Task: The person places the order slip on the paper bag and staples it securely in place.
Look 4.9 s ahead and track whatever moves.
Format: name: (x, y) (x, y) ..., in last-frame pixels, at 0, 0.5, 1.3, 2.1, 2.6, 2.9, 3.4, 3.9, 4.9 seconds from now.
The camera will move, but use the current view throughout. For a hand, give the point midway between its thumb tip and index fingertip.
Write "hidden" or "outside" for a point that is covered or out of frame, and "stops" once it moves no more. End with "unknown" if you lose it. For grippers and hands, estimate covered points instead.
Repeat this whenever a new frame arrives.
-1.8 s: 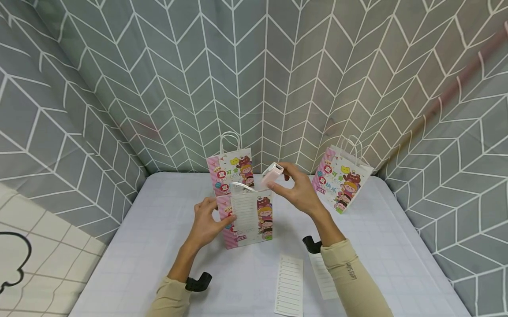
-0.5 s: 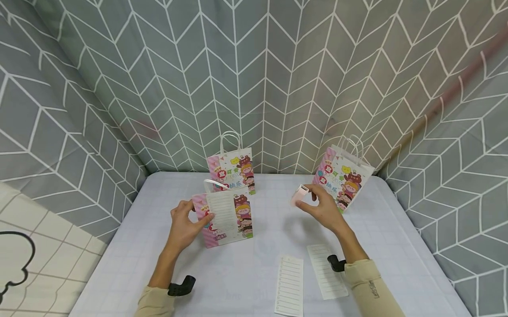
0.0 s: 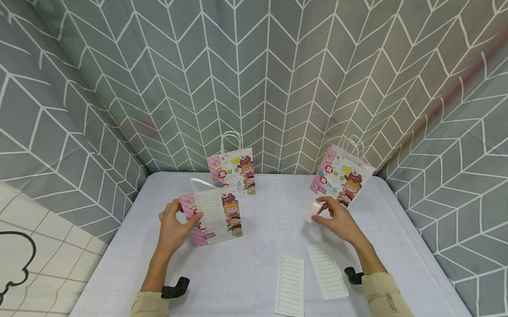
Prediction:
cartoon paper bag with stapled slip: (213, 217) (199, 212) (188, 209) stops
small pink stapler: (314, 211) (329, 225) (352, 231) (355, 232) stops
cartoon paper bag: (342, 179) (342, 179) (342, 179) (342, 179) (342, 179) (342, 179) (342, 179) (340, 180) (322, 187)
left hand: (193, 210) (176, 210) (165, 209) (159, 206) (148, 203) (140, 202) (148, 200) (169, 202) (190, 206)
right hand: (314, 211) (330, 223) (355, 230) (362, 231) (368, 212) (373, 197) (366, 184) (363, 184) (348, 189)

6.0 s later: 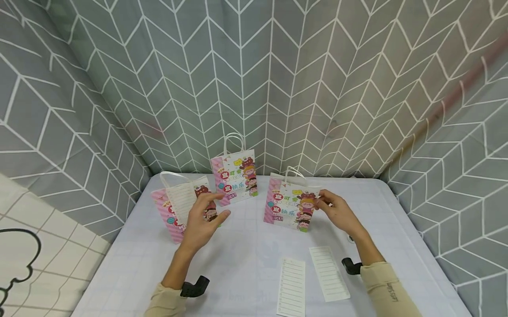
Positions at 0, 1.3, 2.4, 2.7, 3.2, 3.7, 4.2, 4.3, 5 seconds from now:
cartoon paper bag: (291, 203) (272, 216) stops
white lined order slip: (291, 287) (291, 287) (292, 286) (291, 279) (293, 282) (295, 284) (297, 284) (298, 284) (289, 272)
left hand: (225, 205) (251, 201) stops
right hand: (315, 201) (296, 211) (298, 267) (298, 266) (298, 264) (297, 268) (297, 269) (297, 269) (293, 255)

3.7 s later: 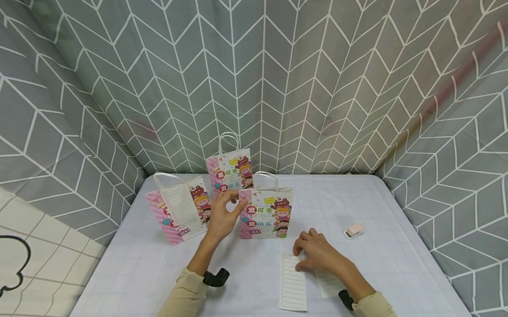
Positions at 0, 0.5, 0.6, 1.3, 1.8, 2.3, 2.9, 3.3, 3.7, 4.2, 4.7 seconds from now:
white lined order slip: (293, 282) (295, 283) (295, 283) (287, 270) (276, 239) (273, 222) (269, 216) stops
left hand: (244, 199) (244, 199) (243, 200) (246, 199) (251, 197) (257, 199) stops
right hand: (295, 267) (295, 267) (295, 267) (291, 253) (286, 232) (280, 214) (278, 207) (280, 198) stops

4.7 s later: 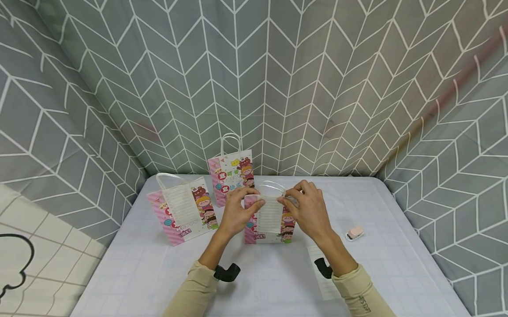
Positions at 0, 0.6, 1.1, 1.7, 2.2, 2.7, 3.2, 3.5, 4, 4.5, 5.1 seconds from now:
small pink stapler: (355, 233) (355, 233) (355, 233) (355, 233) (355, 233) (355, 233) (355, 233) (355, 233) (356, 232) (354, 231) (346, 228)
right hand: (281, 202) (281, 202) (281, 202) (303, 203) (325, 212) (350, 219) (361, 229) (360, 232) (358, 233) (355, 233) (346, 228)

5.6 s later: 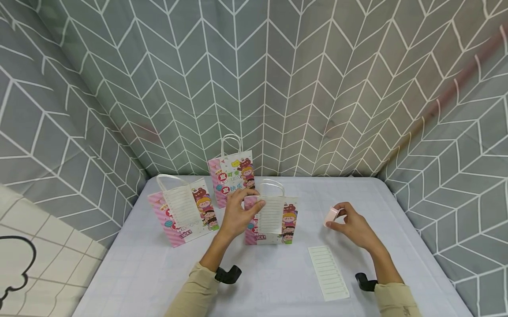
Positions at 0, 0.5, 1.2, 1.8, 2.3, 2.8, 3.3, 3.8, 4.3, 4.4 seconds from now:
small pink stapler: (331, 216) (319, 204) (307, 182) (285, 180) (278, 185) (274, 187) (271, 189) stops
right hand: (330, 217) (318, 205) (307, 184) (285, 180) (276, 186) (273, 189) (269, 190) stops

